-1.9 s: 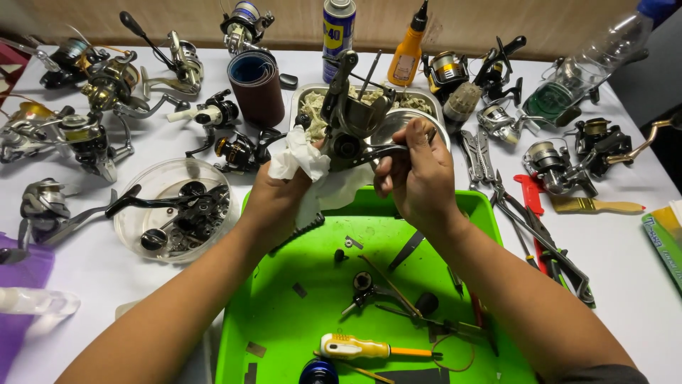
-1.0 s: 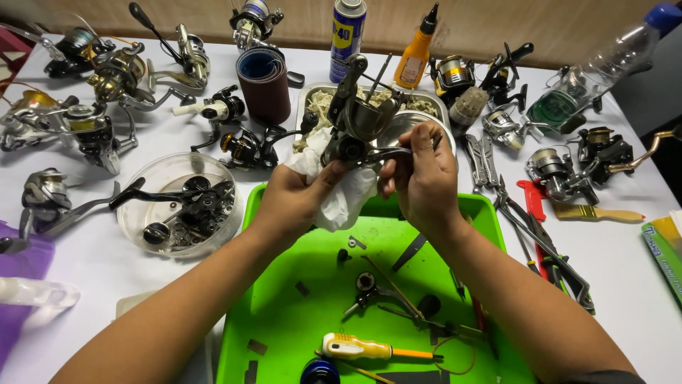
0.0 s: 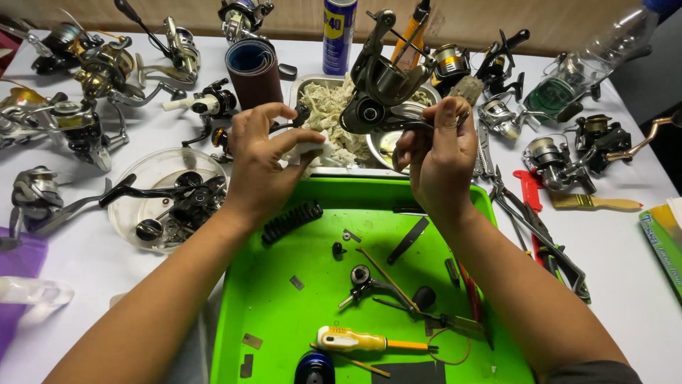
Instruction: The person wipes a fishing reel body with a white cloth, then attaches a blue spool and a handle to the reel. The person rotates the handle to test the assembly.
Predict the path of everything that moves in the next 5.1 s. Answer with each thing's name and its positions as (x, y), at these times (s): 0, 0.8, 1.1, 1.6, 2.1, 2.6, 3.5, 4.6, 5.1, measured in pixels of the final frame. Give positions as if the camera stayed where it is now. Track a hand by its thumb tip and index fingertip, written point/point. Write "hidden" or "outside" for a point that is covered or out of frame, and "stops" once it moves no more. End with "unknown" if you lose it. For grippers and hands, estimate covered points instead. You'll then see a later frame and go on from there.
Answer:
dark grey fishing reel body: (376, 96) (359, 113) (346, 123) (315, 145) (282, 134) (295, 141) (330, 179) (338, 203) (326, 189)
white cloth: (304, 150) (325, 155) (329, 172) stops
small metal washer: (346, 237) (346, 237) (346, 237) (346, 237) (346, 237) (352, 215) (366, 154) (373, 193) hidden
left hand: (315, 147)/(313, 139) (328, 169)/(333, 152) (349, 181)/(319, 109) (333, 163)/(320, 122) (304, 144)/(285, 121) (317, 152)/(296, 140) (349, 198)/(342, 157) (353, 226)/(359, 182) (347, 209)/(346, 167)
right hand: (455, 105)/(432, 113) (440, 112)/(416, 122) (422, 119)/(401, 131) (385, 144)/(368, 141) (351, 225)/(348, 221) (352, 240)/(349, 233) (382, 161)/(372, 137) (381, 195)/(375, 192) (350, 179)/(344, 171)

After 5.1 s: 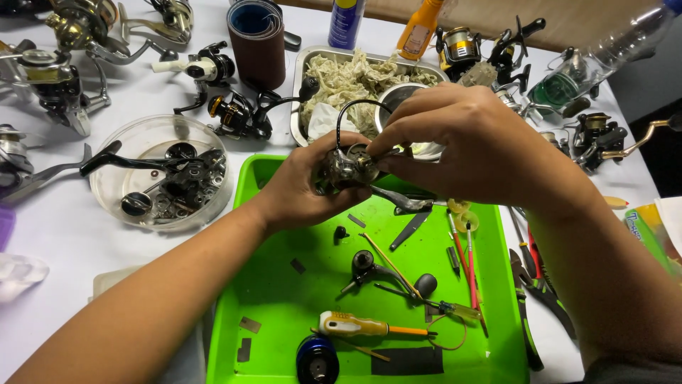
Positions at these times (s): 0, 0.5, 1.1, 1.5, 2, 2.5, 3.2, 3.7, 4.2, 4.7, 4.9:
dark grey fishing reel body: (343, 171) (345, 158) (316, 120) (306, 110) (304, 110) (307, 113) (309, 116) (318, 120) (356, 169) (354, 162) (352, 163)
blue spool: (317, 361) (317, 361) (317, 361) (317, 361) (317, 361) (317, 361) (322, 374) (465, 213) (482, 135) (418, 121) (410, 123)
left hand: (365, 193)/(365, 148) (363, 184)/(361, 138) (338, 139)/(321, 103) (329, 126)/(310, 95) (326, 124)/(311, 96) (330, 131)/(313, 97) (330, 134)/(312, 95) (340, 141)/(324, 105) (369, 195)/(360, 164) (369, 190)/(365, 155) (368, 188)/(363, 154)
right hand: (378, 161)/(373, 152) (392, 138)/(384, 116) (439, 237)/(425, 217) (478, 241)/(467, 205) (492, 227)/(492, 185) (387, 303)/(362, 279) (342, 367)/(303, 358) (497, 213)/(461, 175) (509, 133)/(485, 119) (450, 114)/(445, 115) (440, 116)/(437, 115)

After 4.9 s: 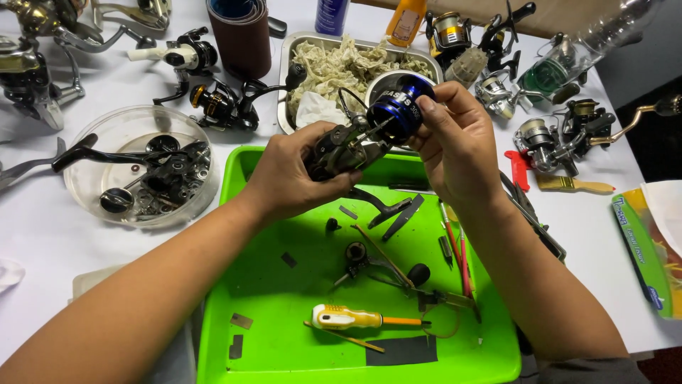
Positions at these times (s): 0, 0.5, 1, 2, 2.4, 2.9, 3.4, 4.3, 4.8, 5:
dark grey fishing reel body: (341, 153) (340, 153) (337, 151) (335, 153) (336, 153) (336, 152) (334, 154) (333, 158) (318, 134) (311, 123)
blue spool: (400, 110) (393, 117) (385, 122) (383, 125) (383, 127) (383, 126) (384, 127) (374, 141) (345, 114) (331, 95)
left hand: (357, 178)/(352, 143) (358, 177)/(351, 144) (356, 174)/(349, 138) (354, 177)/(344, 136) (353, 178)/(345, 136) (353, 177)/(344, 135) (352, 179)/(345, 137) (357, 185)/(351, 129) (340, 148)/(329, 129) (310, 123)/(317, 118)
right hand: (430, 102)/(426, 102) (407, 115)/(413, 102) (402, 139)/(402, 116) (408, 141)/(402, 122) (400, 141)/(405, 127) (402, 140)/(402, 126) (406, 145)/(403, 128) (388, 166)/(391, 113) (372, 182)/(380, 108) (355, 179)/(371, 108)

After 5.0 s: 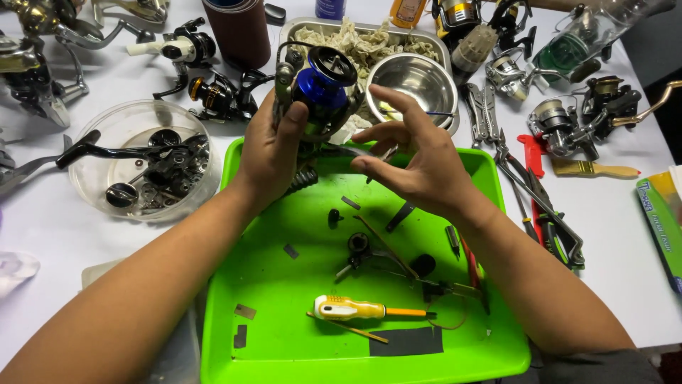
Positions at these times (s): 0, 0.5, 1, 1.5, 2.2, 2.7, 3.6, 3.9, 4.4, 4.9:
dark grey fishing reel body: (307, 112) (307, 110) (304, 110) (290, 98) (298, 103) (316, 124) (326, 137) (326, 137) (325, 137) (332, 144)
blue spool: (326, 82) (320, 74) (318, 73) (296, 55) (303, 59) (341, 99) (364, 124) (361, 124) (362, 118) (368, 138)
round black drag knob: (358, 242) (358, 242) (358, 242) (358, 242) (350, 246) (430, 97) (391, 109) (390, 108) (390, 108) (386, 130)
left hand: (304, 112)/(314, 106) (298, 100)/(304, 116) (315, 112)/(308, 107) (278, 86)/(298, 91) (285, 90)/(300, 89) (324, 122)/(322, 129) (342, 146)/(333, 137) (344, 150)/(329, 132) (350, 154)/(327, 123) (349, 157)/(336, 142)
right hand: (354, 169)/(369, 94) (351, 163)/(350, 139) (350, 164)/(350, 138) (358, 239)/(359, 220) (358, 246)/(338, 221) (456, 104)/(443, 82) (402, 132)/(403, 102) (400, 131)/(402, 104) (395, 127)/(392, 110) (399, 141)/(394, 139)

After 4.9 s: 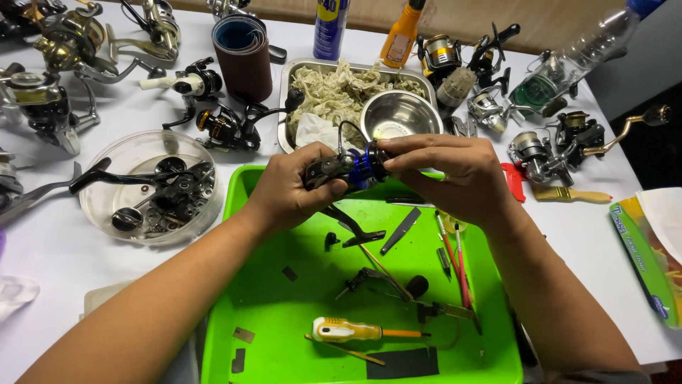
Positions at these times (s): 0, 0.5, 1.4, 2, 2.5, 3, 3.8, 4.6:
dark grey fishing reel body: (330, 172) (325, 166) (333, 177) (328, 171) (322, 164) (318, 160) (319, 164) (322, 166)
blue spool: (363, 166) (360, 153) (370, 164) (360, 155) (354, 153) (350, 144) (354, 148) (357, 156)
round black drag knob: (380, 160) (377, 149) (395, 164) (382, 152) (372, 146) (368, 137) (373, 140) (375, 149)
left hand: (346, 184)/(334, 169) (343, 180)/(327, 157) (357, 196)/(335, 162) (350, 186)/(328, 157) (341, 178)/(322, 160) (349, 181)/(322, 159) (349, 185)/(321, 157) (345, 185)/(323, 165)
right hand: (392, 169)/(387, 167) (391, 161)/(374, 153) (397, 154)/(399, 160) (385, 140)/(393, 170) (380, 149)/(383, 134) (383, 138)/(367, 117) (389, 145)/(372, 121) (386, 153)/(388, 142)

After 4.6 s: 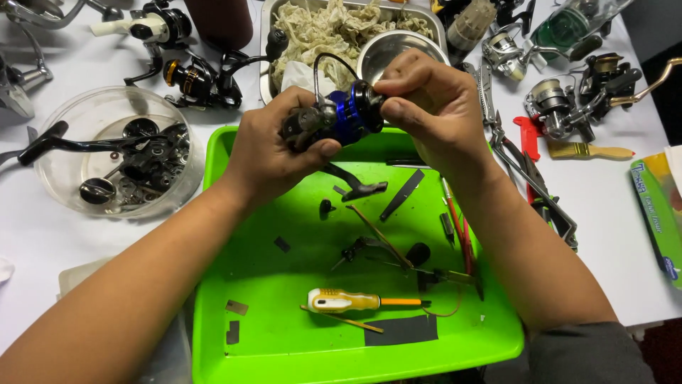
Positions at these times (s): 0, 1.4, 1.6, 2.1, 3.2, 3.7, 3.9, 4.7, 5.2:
blue spool: (352, 113) (352, 114) (351, 117) (352, 110) (352, 112) (359, 123) (356, 116) (362, 128) (353, 122)
round black drag knob: (372, 105) (372, 104) (371, 109) (371, 101) (372, 104) (378, 115) (376, 108) (379, 119) (372, 116)
left hand: (337, 149)/(312, 125) (342, 149)/(315, 127) (341, 153)/(320, 123) (340, 142)/(319, 118) (338, 142)/(319, 120) (346, 152)/(327, 123) (339, 145)/(324, 123) (348, 153)/(328, 133) (340, 144)/(323, 140)
right hand: (386, 110)/(389, 95) (396, 113)/(380, 63) (384, 118)/(372, 93) (392, 101)/(376, 63) (393, 111)/(375, 70) (383, 104)/(401, 113) (399, 109)/(379, 76) (381, 105)/(404, 134) (384, 122)/(372, 95)

